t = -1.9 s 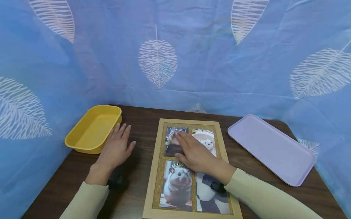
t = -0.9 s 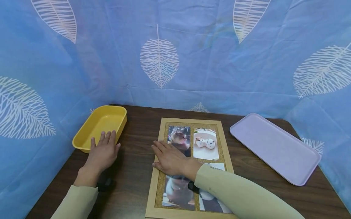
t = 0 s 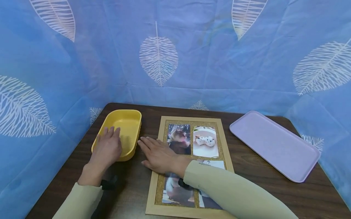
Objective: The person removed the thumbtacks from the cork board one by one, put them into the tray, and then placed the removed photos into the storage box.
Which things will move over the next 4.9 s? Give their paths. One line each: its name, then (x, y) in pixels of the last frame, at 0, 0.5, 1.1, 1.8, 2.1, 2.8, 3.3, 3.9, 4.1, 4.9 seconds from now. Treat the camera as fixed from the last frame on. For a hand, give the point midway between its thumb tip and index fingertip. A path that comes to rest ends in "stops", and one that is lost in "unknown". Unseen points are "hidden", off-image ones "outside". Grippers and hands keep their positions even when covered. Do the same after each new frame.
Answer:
yellow plastic storage box: (118, 134) (120, 136) (117, 149) (113, 148) (110, 150) stops
left hand: (124, 135) (122, 137) (113, 147) (117, 140) (148, 132) (206, 129) (226, 132) (235, 142) (237, 143) (245, 161)
right hand: (144, 152) (139, 157) (132, 178) (143, 162) (168, 147) (229, 136) (250, 142) (248, 145) (249, 148) (260, 150)

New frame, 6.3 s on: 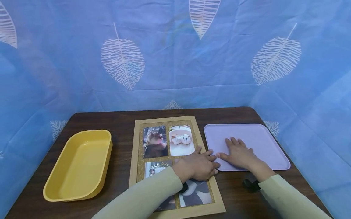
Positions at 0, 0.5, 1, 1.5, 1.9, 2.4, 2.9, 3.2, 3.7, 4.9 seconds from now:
left hand: (223, 170) (210, 155) (165, 140) (153, 142) (152, 145) stops
right hand: (227, 147) (225, 148) (210, 133) (187, 130) (180, 129) (166, 122) (160, 126) (156, 127) stops

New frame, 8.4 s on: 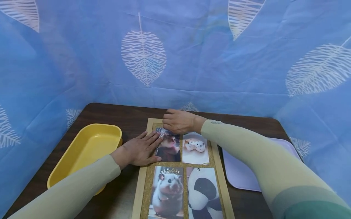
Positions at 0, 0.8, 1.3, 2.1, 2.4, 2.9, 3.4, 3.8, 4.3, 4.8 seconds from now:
small metal thumbtack: (168, 130) (179, 129) (200, 133) (245, 143) (247, 149) stops
right hand: (171, 128) (181, 125) (204, 123) (251, 138) (253, 144) (251, 148) (249, 147) (232, 141) (203, 142) (186, 148)

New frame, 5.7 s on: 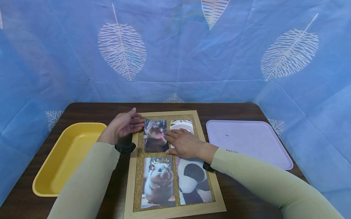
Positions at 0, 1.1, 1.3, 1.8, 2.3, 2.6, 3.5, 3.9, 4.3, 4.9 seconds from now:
yellow plastic storage box: (71, 159) (71, 159) (71, 159) (71, 159) (71, 159) (71, 159) (71, 159) (71, 159) (71, 159) (81, 157)
dark photo of a brown hamster: (156, 136) (155, 136) (155, 136) (155, 136) (154, 132) (153, 128) (120, 134) (86, 140) (78, 153) (92, 151)
left hand: (143, 112) (151, 124) (152, 125) (152, 125) (150, 121) (149, 118) (119, 119) (87, 125) (82, 138) (93, 138)

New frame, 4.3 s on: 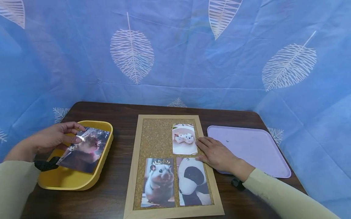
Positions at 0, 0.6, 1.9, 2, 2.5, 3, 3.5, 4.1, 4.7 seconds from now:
yellow plastic storage box: (77, 155) (87, 154) stops
dark photo of a brown hamster: (85, 150) (98, 149) (97, 158) stops
left hand: (88, 136) (98, 137) (91, 147) (92, 144) (126, 132) (164, 127) (180, 133) (182, 139) unknown

